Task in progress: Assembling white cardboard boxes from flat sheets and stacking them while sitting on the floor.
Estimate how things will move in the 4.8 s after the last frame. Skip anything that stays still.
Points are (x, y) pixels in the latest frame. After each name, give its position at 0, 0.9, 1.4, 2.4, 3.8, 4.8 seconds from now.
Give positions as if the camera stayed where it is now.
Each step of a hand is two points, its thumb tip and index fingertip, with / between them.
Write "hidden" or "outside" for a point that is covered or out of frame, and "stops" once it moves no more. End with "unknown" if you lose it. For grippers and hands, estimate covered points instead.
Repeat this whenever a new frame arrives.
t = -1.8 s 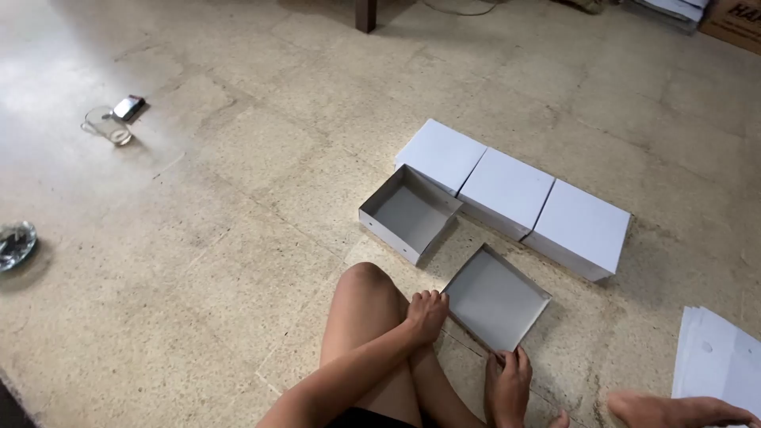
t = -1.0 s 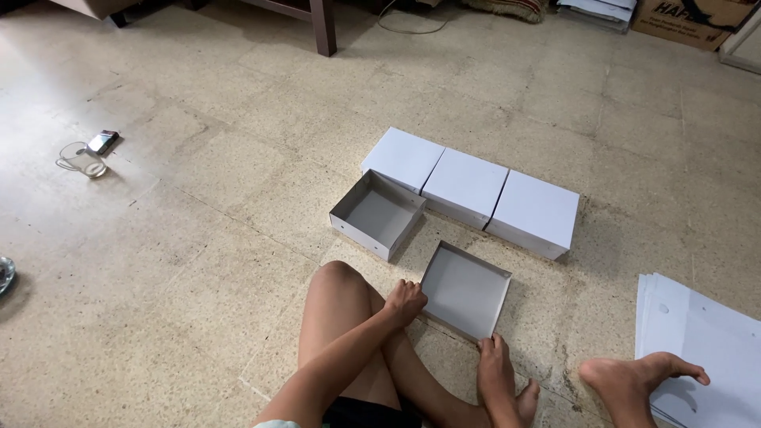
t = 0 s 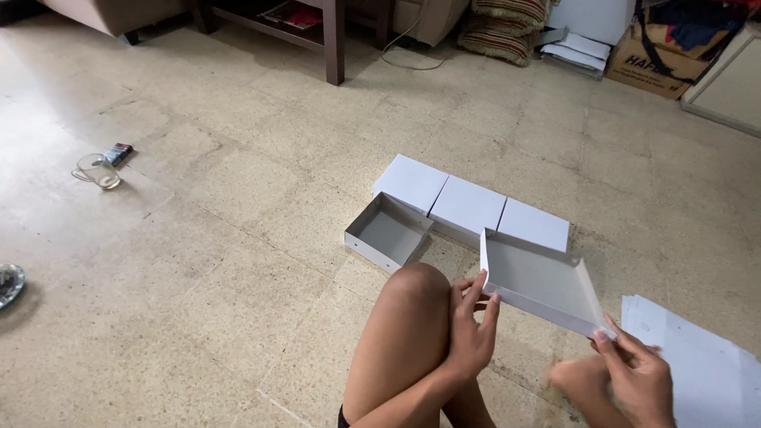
shallow white cardboard box lid with gray interior: (541, 283) (513, 298) (494, 285) (490, 284) (471, 288) (472, 284)
left hand: (495, 296)/(487, 270) (517, 322)/(491, 290) (477, 296)/(470, 288) (438, 311)/(454, 299) (424, 310)/(427, 305) (428, 302)/(430, 305)
right hand: (599, 336)/(607, 318) (553, 329)/(554, 331) (524, 331)/(526, 328) (509, 332)/(527, 311) (493, 327)/(503, 318) (493, 330)/(495, 331)

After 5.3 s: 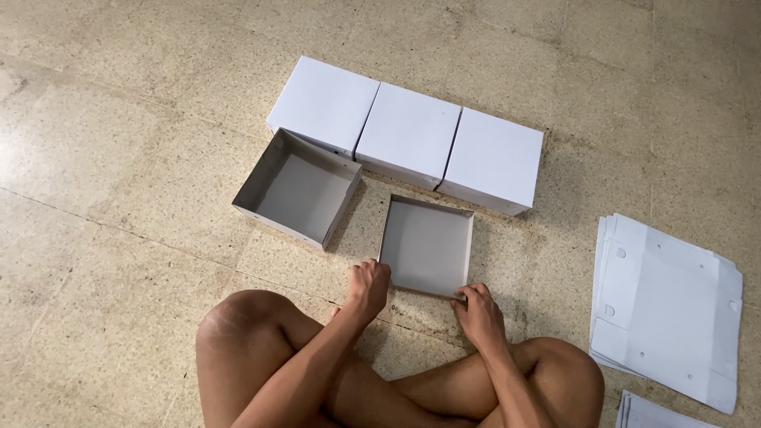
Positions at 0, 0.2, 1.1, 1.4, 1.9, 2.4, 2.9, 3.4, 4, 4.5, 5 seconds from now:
shallow white cardboard box lid with gray interior: (427, 247) (427, 248) (425, 248) (425, 246) (419, 238) (401, 244) (416, 254) (420, 267) (418, 265) (425, 263) (425, 262)
left hand: (375, 281)/(378, 283) (376, 279)/(379, 283) (374, 280)/(377, 269) (370, 279)/(376, 270) (358, 270)/(360, 273) (363, 276)/(366, 280) (378, 273)/(365, 239) (369, 285)/(367, 268) (372, 281)/(363, 262) (373, 278)/(368, 256) (374, 278)/(368, 253)
right hand: (454, 301)/(458, 296) (456, 300)/(459, 299) (450, 304)/(461, 282) (448, 302)/(460, 283) (457, 301)/(466, 280) (455, 303)/(450, 289) (457, 294)/(461, 282) (454, 310)/(457, 311) (451, 308)/(455, 309) (453, 313)/(459, 313) (454, 312)/(460, 312)

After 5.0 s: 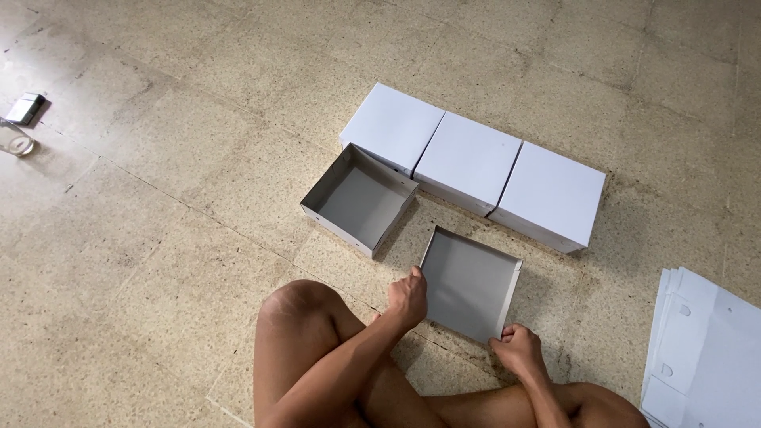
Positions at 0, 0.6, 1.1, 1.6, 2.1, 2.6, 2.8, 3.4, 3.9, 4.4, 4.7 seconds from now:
shallow white cardboard box lid with gray interior: (467, 285) (468, 285) (467, 282) (474, 264) (473, 266) (472, 268) (476, 269) (475, 265) (456, 279) (464, 278) (462, 286)
left hand: (415, 293)/(412, 268) (412, 296)/(410, 298) (408, 293)/(410, 294) (414, 292)/(416, 285) (412, 292)/(415, 288) (414, 295)/(416, 293) (421, 301)/(420, 296) (414, 293)/(416, 295) (410, 289)/(406, 285) (416, 299)/(415, 279) (407, 297)/(409, 266)
right hand: (492, 340)/(499, 341) (495, 339)/(497, 345) (495, 333)/(499, 340) (496, 330)/(510, 311) (496, 325)/(506, 316) (498, 327)/(505, 320) (509, 323)/(517, 318) (507, 322)/(536, 306) (506, 325)/(526, 311) (495, 328)/(498, 328) (491, 340)/(497, 342)

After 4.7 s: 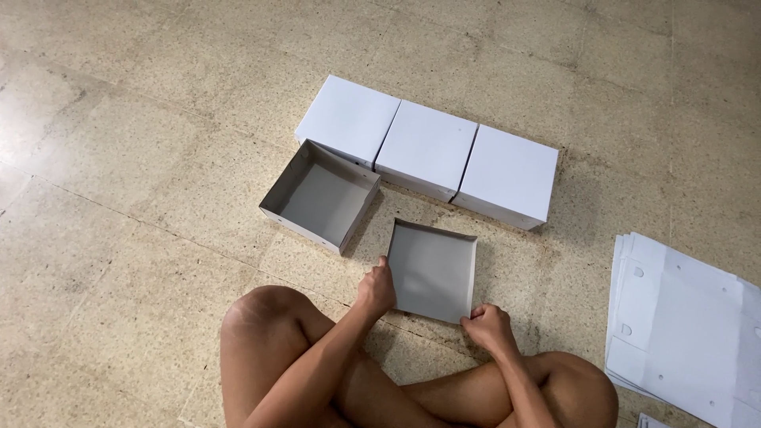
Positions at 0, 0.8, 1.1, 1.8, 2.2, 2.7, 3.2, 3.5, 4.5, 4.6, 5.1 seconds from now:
shallow white cardboard box lid with gray interior: (432, 271) (438, 255) (446, 251) (442, 257) stops
left hand: (379, 288)/(379, 257) (397, 276)/(388, 248) (398, 292)/(397, 280) (384, 284)/(387, 284) (385, 279)/(388, 279) (379, 286)/(388, 276) (385, 288)/(384, 283) (377, 293)/(382, 274) (391, 289)/(388, 277) (380, 284)/(385, 250) (387, 286)/(387, 283)
right hand: (463, 321)/(468, 322) (468, 303)/(474, 300) (468, 315)/(473, 292) (468, 313)/(468, 312) (467, 313)/(469, 309) (464, 312)/(467, 309) (462, 316)/(465, 312) (464, 315)/(466, 312) (464, 312)/(481, 298) (460, 312)/(480, 289) (462, 316)/(464, 309)

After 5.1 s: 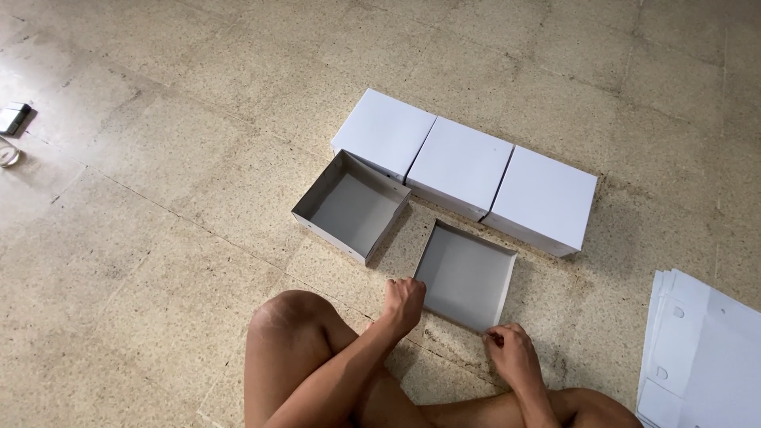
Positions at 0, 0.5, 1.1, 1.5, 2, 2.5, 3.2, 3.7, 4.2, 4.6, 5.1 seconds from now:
shallow white cardboard box lid with gray interior: (465, 277) (466, 278) (465, 277) (466, 278) (467, 281) (447, 287) (471, 270) (469, 274) (469, 273) (471, 278) (454, 275)
left hand: (410, 300)/(410, 297) (405, 294)/(410, 265) (402, 294)/(412, 294) (405, 290)/(413, 292) (414, 312)/(419, 307) (416, 296)/(403, 299) (410, 295)/(412, 256) (409, 301)/(414, 287) (415, 296)/(415, 282) (415, 289)/(414, 264) (400, 291)/(400, 289)
right hand: (486, 339)/(488, 332) (485, 336)/(517, 306) (484, 334)/(496, 323) (487, 337)/(494, 322) (502, 332)/(507, 317) (511, 338)/(496, 343) (493, 332)/(507, 311) (490, 334)/(490, 330) (491, 335)/(490, 324) (496, 322)/(511, 315) (483, 329)/(488, 322)

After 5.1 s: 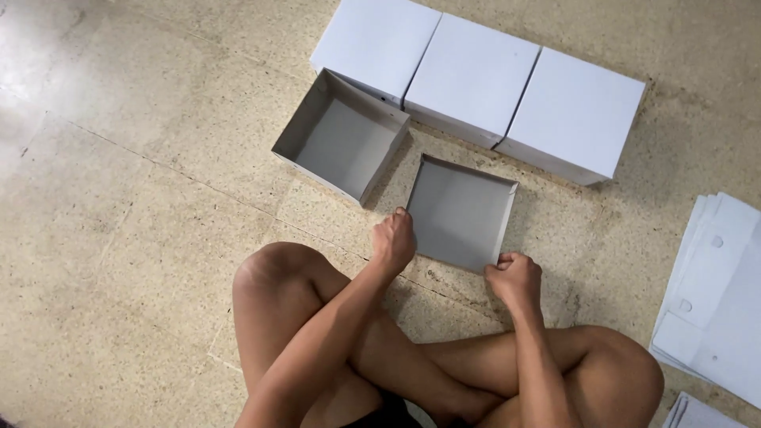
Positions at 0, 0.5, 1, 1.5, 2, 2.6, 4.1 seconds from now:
left hand: (402, 232)/(402, 230) (413, 232)/(409, 223) (408, 233)/(406, 221) (409, 234)/(405, 226) (411, 236)/(407, 226) (416, 244)/(410, 233) (396, 235)/(404, 235)
right hand: (490, 271)/(496, 263) (507, 258)/(506, 256) (503, 266)/(504, 264) (500, 270)/(503, 267) (499, 270)/(502, 269) (487, 274)/(503, 259) (489, 274)/(494, 276)

